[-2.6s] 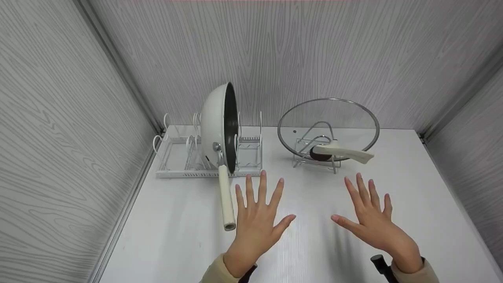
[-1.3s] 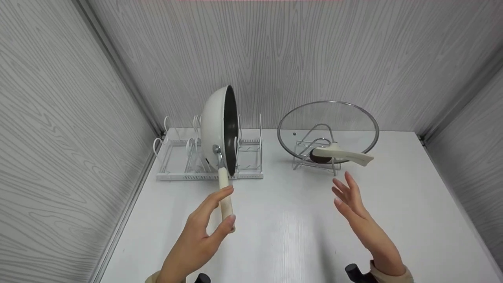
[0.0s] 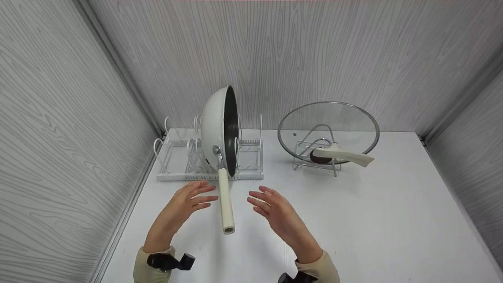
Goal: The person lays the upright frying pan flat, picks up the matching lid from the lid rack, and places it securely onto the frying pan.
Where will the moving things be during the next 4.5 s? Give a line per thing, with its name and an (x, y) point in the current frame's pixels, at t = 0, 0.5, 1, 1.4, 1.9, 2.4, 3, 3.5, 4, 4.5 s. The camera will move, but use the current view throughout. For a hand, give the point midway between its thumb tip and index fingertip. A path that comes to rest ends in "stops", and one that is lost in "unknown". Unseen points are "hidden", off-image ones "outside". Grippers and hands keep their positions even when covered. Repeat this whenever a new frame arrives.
left hand: (201, 179) (206, 177) (221, 173) (226, 170) (227, 170) (230, 176) (230, 178) stops
right hand: (257, 188) (231, 196) (217, 197) (214, 197) (213, 197) (212, 204) (212, 207) (214, 208) stops

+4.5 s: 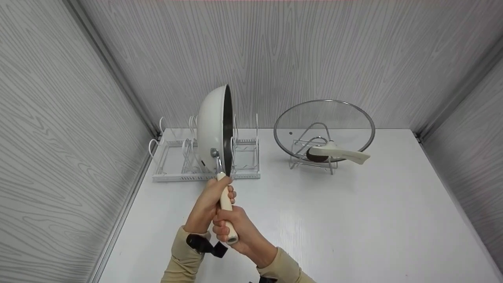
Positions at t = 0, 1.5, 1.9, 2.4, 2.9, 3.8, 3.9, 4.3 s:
white frying pan with dark interior and cream handle: (215, 130) (212, 125) (211, 123) (209, 119) (205, 114) (205, 103) stops
right hand: (212, 211) (211, 219) (212, 221) (211, 225) (209, 230) (212, 242) stops

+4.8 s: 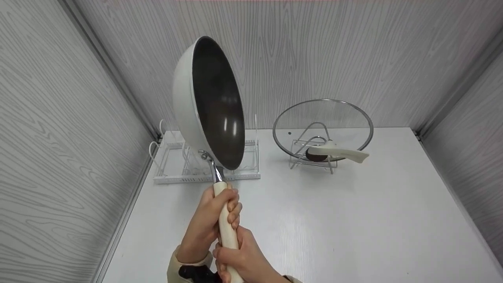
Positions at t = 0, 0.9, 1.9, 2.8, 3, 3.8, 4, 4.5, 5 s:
white frying pan with dark interior and cream handle: (208, 104) (215, 106) (210, 109) (210, 110) (212, 111) (220, 114) (220, 114) (224, 113) (228, 113)
left hand: (232, 191) (238, 188) (233, 189) (233, 190) (234, 190) (240, 187) stops
right hand: (211, 244) (218, 239) (217, 240) (213, 240) (214, 238) (219, 233) (221, 231) (222, 230) (226, 226)

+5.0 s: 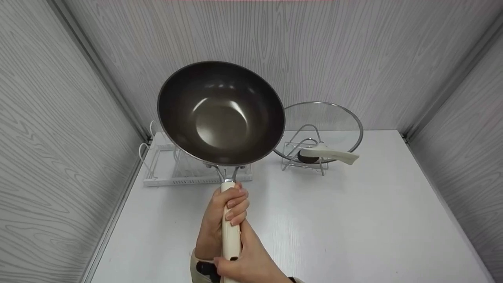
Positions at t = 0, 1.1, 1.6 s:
white frying pan with dark interior and cream handle: (221, 115) (218, 122) (219, 125)
left hand: (237, 188) (229, 188) (226, 189)
right hand: (218, 229) (214, 239) (248, 204)

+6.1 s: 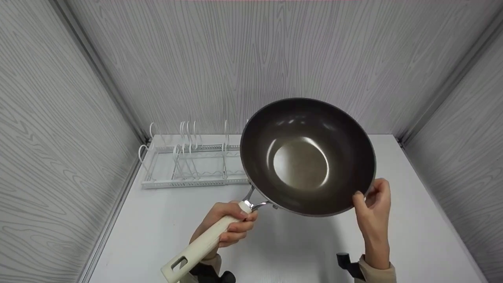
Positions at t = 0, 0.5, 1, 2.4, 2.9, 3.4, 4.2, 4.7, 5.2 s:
white frying pan with dark interior and cream handle: (307, 157) (322, 174) (330, 193) (325, 217) (320, 222) (318, 224) (316, 225) (312, 224) (308, 225)
left hand: (243, 215) (250, 220) (257, 228) (261, 243) (258, 247) (258, 249) (252, 241) (241, 234) (234, 231)
right hand: (358, 188) (368, 212) (373, 234) (366, 255) (361, 257) (360, 259) (352, 263) (340, 267) (331, 271)

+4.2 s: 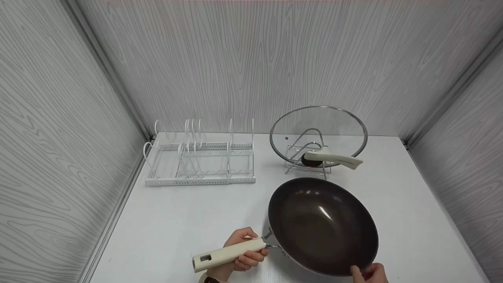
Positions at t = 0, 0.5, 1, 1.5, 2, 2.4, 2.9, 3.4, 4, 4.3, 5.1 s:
white frying pan with dark interior and cream handle: (321, 226) (317, 226) (313, 227) (310, 227) stops
left hand: (256, 241) (245, 234) (239, 231) (233, 229) (230, 228) (230, 230) (231, 245) (238, 238) (238, 210) (249, 194) (277, 154)
right hand: (357, 265) (344, 269) (335, 273) (327, 274) (321, 273) (322, 274) (333, 264) (350, 236) (362, 191) (358, 173) (331, 154)

